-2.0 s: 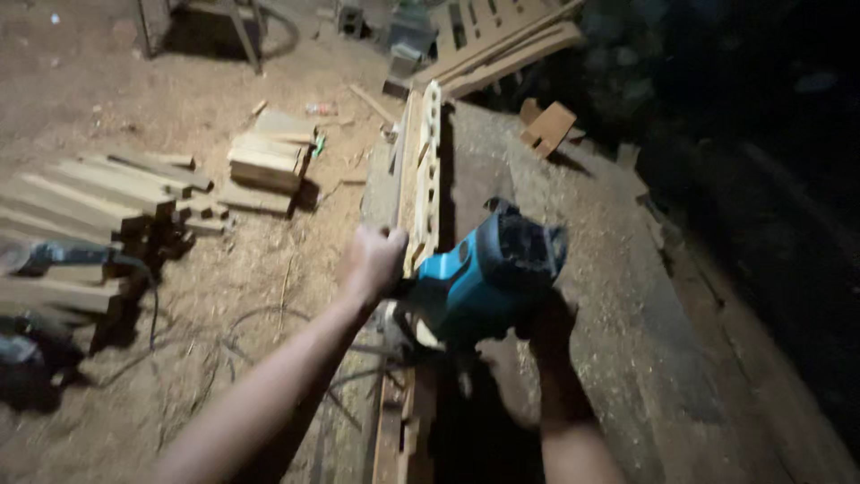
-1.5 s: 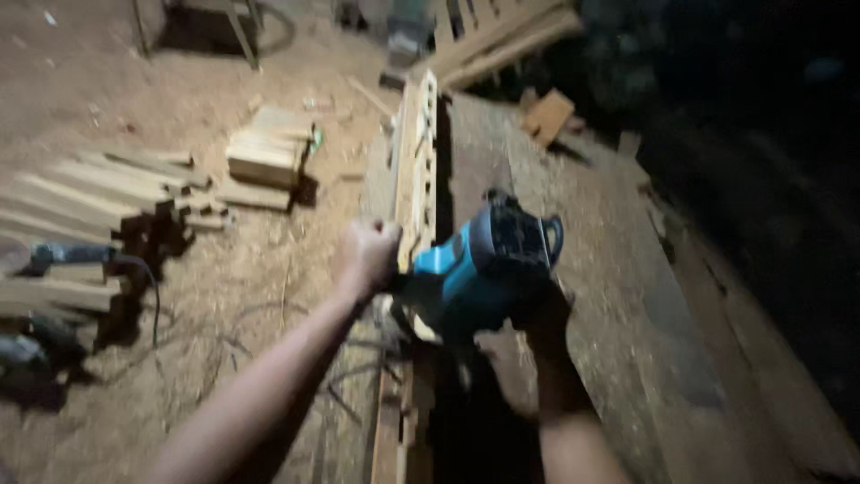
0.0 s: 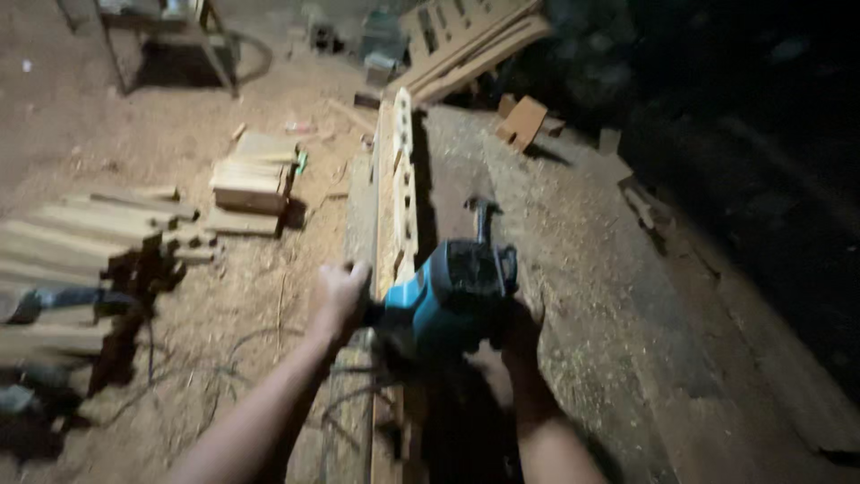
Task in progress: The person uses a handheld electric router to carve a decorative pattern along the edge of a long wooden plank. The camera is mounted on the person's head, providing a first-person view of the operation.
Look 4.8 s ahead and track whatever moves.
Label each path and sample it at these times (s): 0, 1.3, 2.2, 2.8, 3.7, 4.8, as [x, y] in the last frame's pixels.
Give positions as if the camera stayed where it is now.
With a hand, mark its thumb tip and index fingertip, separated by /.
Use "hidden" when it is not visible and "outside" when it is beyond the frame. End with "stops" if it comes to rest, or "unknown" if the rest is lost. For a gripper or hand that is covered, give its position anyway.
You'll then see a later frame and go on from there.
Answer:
left hand: [372, 277]/[361, 281] [364, 267]/[361, 276] [360, 257]/[362, 278] [359, 273]/[355, 279] [372, 262]/[368, 272] [369, 262]/[366, 275]
right hand: [517, 302]/[500, 302] [516, 294]/[506, 304] [506, 299]/[493, 303] [509, 301]/[500, 308] [534, 298]/[510, 288] [533, 299]/[515, 293]

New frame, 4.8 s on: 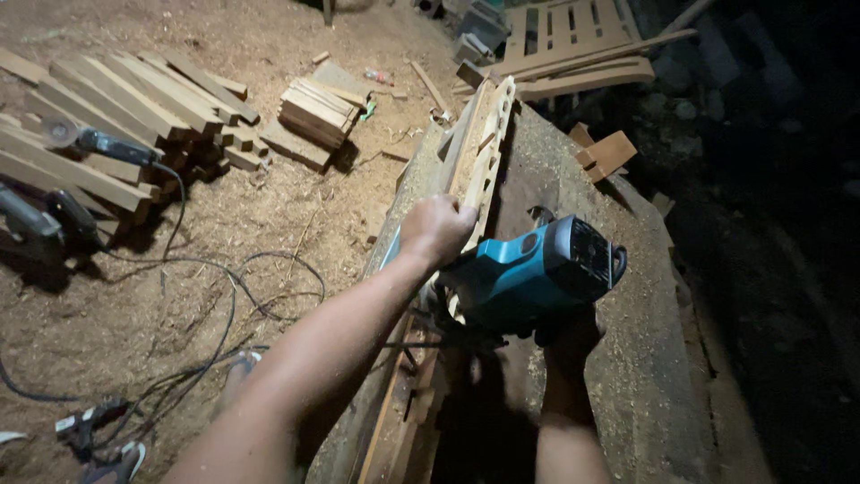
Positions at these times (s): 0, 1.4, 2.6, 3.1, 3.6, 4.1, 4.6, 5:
blue and black electric router: [524, 278] [519, 278] [524, 254] [523, 257] [515, 255] [515, 266] [521, 262] [506, 267]
left hand: [469, 208]/[456, 220] [474, 216]/[462, 219] [471, 193]/[453, 188] [471, 195]/[454, 202] [472, 195]/[466, 213] [470, 204]/[468, 221] [470, 206]/[466, 223] [456, 206]/[454, 221]
right hand: [587, 305]/[571, 293] [589, 288]/[564, 291] [596, 263]/[568, 281] [579, 276]/[560, 278] [578, 274]/[566, 277] [570, 271]/[569, 274] [558, 275]/[560, 275] [553, 276]/[554, 277]

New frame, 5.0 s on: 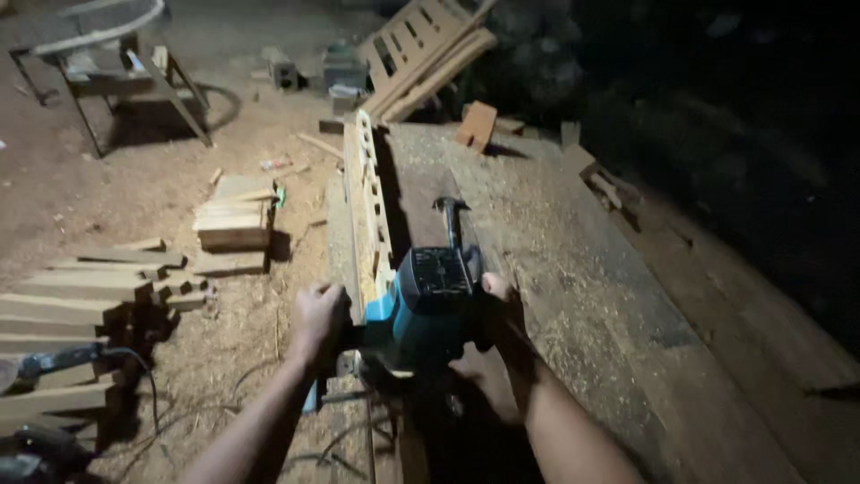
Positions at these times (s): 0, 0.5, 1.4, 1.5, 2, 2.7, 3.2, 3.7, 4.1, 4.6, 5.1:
blue and black electric router: [423, 315] [434, 304] [423, 321] [424, 308] [430, 319] [428, 301] [425, 303] [436, 302] [440, 297] [433, 295] [431, 298]
left hand: [339, 291]/[343, 306] [343, 291]/[347, 302] [340, 291]/[342, 309] [352, 310]/[337, 312] [347, 289]/[352, 306] [337, 274]/[340, 283] [333, 276]/[339, 285] [338, 276]/[341, 288] [342, 267]/[344, 276] [341, 269]/[339, 281] [335, 274]/[334, 284]
right hand: [475, 294]/[478, 292] [476, 292]/[476, 293] [466, 293]/[471, 293] [467, 298]/[471, 298] [476, 277]/[478, 280] [494, 281]/[488, 302] [495, 283]/[484, 302] [524, 293]/[496, 293] [528, 281]/[498, 284] [507, 286]/[497, 305] [502, 286]/[488, 306]

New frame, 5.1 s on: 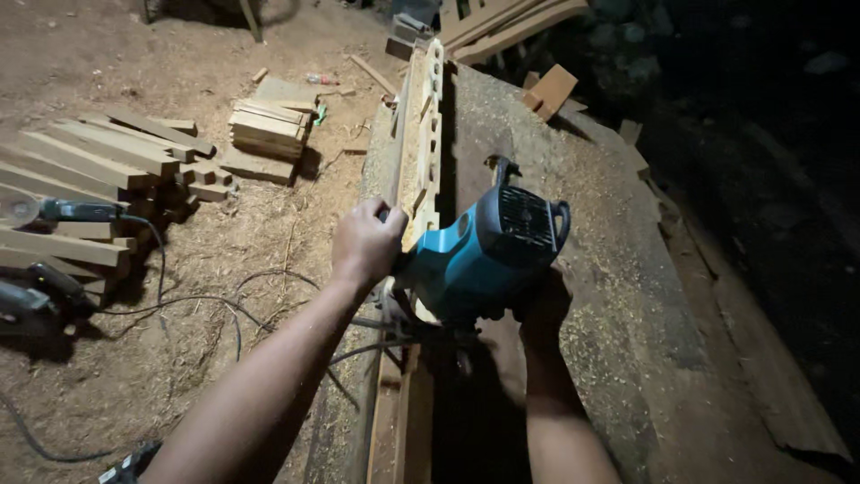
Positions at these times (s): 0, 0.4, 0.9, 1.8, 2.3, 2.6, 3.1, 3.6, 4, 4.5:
left hand: [396, 211]/[389, 221] [394, 229]/[391, 230] [395, 217]/[386, 223] [405, 219]/[396, 222] [397, 233]/[393, 226] [398, 215]/[392, 225] [404, 216]/[395, 217] [402, 214]/[394, 223] stops
right hand: [551, 268]/[532, 283] [543, 275]/[531, 275] [542, 272]/[533, 283] [536, 276]/[528, 282] [546, 277]/[536, 285] [535, 271]/[526, 284] [546, 278]/[532, 277] [548, 274]/[538, 285] [553, 272]/[537, 278] [545, 267]/[531, 280]

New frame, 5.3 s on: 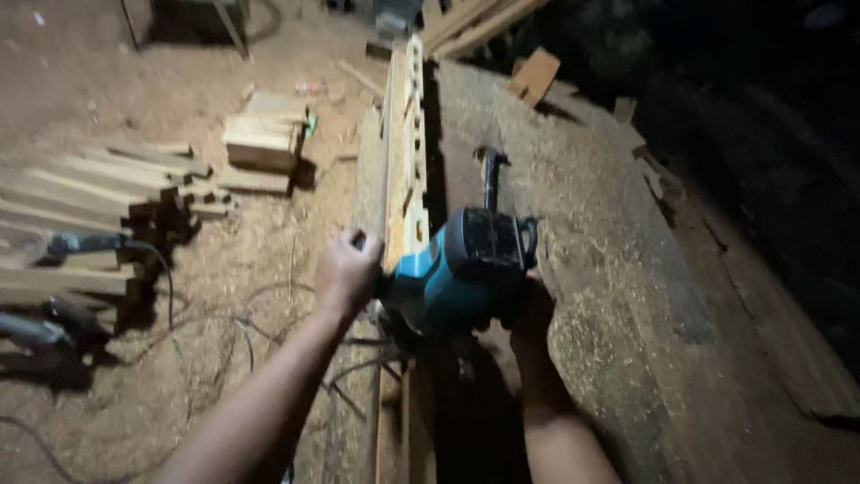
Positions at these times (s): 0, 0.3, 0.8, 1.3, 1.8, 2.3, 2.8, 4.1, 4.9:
blue and black electric router: [457, 276] [472, 255] [470, 259] [465, 263] [476, 262] [469, 262] [470, 260] [480, 260] [469, 264]
left hand: [378, 238]/[371, 236] [382, 215]/[376, 229] stops
right hand: [533, 277]/[521, 282] [542, 274]/[529, 278] [545, 266]/[530, 278] [537, 269]/[524, 279] [548, 264]/[529, 271] [540, 265]/[527, 274] [540, 269]/[526, 273] [555, 268]/[540, 265] [535, 266]/[522, 265]

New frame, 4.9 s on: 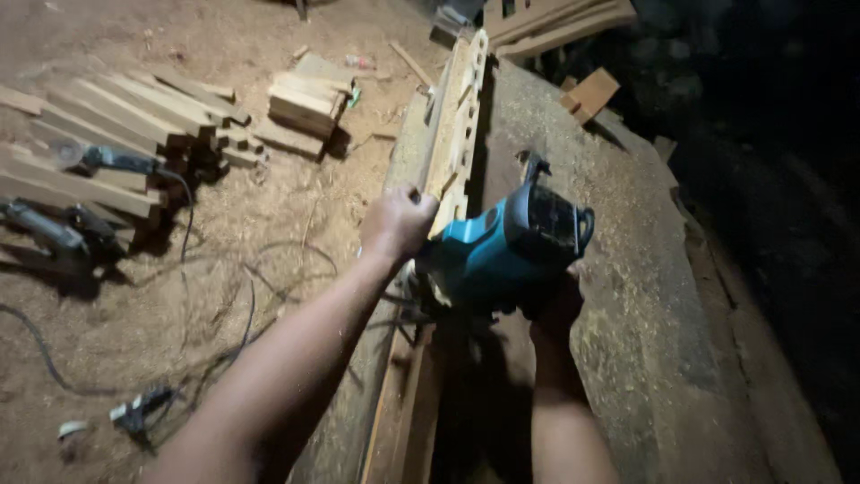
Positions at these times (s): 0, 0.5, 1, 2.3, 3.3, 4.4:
left hand: [429, 188]/[418, 196] [430, 189]/[420, 197] [443, 207]/[427, 207] [442, 190]/[433, 204] [444, 194]/[437, 211] [437, 211]/[436, 225]
right hand: [559, 269]/[547, 265] [563, 265]/[547, 277] [562, 269]/[544, 274] [578, 257]/[553, 266] [575, 261]/[557, 260] [573, 248]/[562, 251]

